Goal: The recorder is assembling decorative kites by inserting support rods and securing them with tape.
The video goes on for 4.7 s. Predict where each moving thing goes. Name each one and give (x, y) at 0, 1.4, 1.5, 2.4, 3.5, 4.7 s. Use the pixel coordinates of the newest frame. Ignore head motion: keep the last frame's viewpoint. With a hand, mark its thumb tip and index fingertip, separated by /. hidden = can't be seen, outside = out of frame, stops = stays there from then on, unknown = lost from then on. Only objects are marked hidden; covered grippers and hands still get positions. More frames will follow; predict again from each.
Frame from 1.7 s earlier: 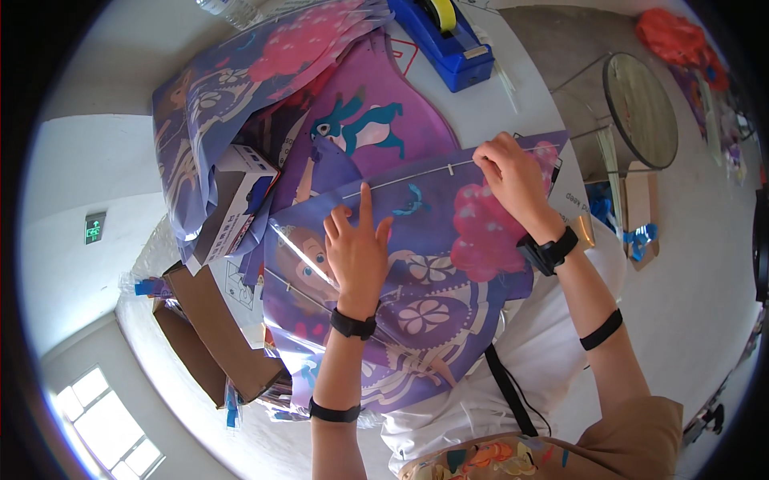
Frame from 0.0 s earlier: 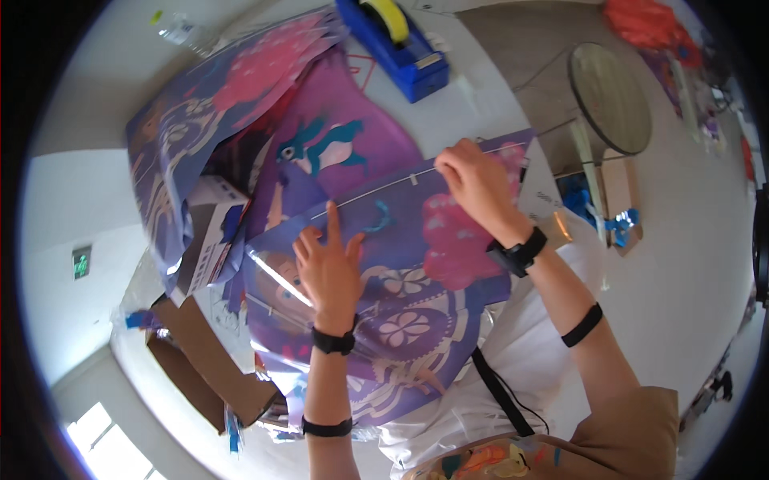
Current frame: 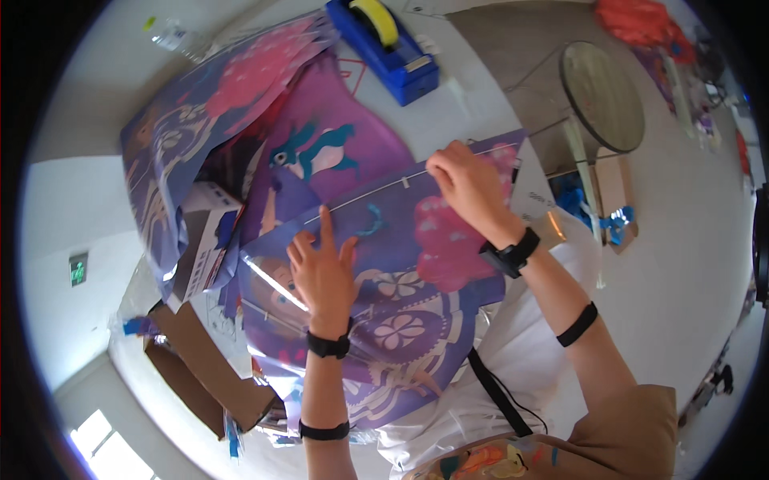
purple princess kite sheet: (370, 282) (372, 281) (372, 282) (369, 282) (357, 259) (356, 258)
right hand: (438, 166)/(440, 168) (425, 178)/(421, 168) (420, 182)/(414, 170) (418, 183)/(414, 177) (420, 188)/(417, 169) (424, 193)/(424, 172)

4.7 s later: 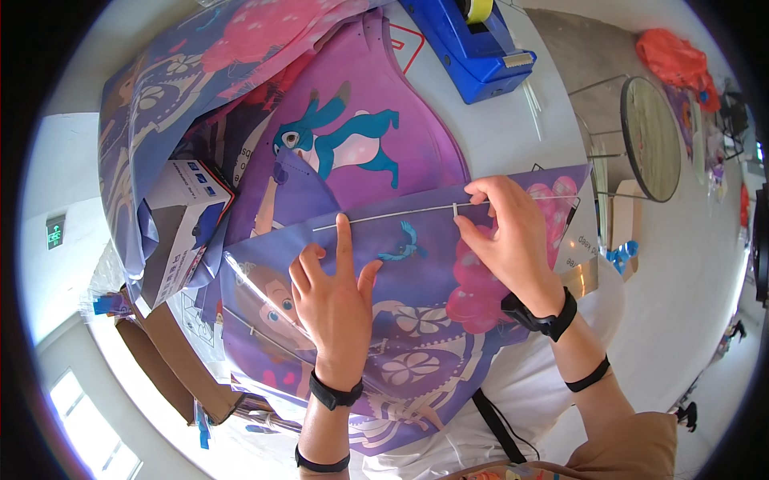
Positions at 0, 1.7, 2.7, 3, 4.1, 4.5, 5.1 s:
purple princess kite sheet: (389, 308) (413, 411) stops
thin white support rod with connector: (437, 208) (457, 239) stops
left hand: (371, 263)/(343, 220) (440, 362)/(424, 310) (498, 163)/(490, 128) (489, 165)/(485, 131) (517, 73)/(510, 86) (380, 192)/(383, 174) (186, 359)/(186, 345)
right hand: (466, 217)/(475, 195) (527, 210)/(540, 169) (494, 26)/(487, 38) (569, 131)/(553, 132) (553, 381)/(554, 381) (595, 378)/(597, 375) (569, 211)/(569, 191)

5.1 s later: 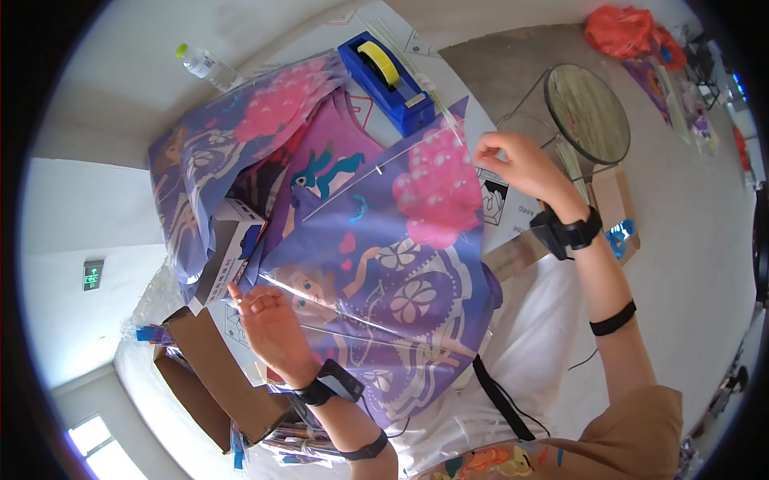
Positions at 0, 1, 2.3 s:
left hand: (237, 307)/(239, 294) (246, 330)/(246, 328) (326, 274)/(274, 265)
right hand: (484, 168)/(478, 155) (519, 250)/(516, 243) (464, 191)/(452, 146)

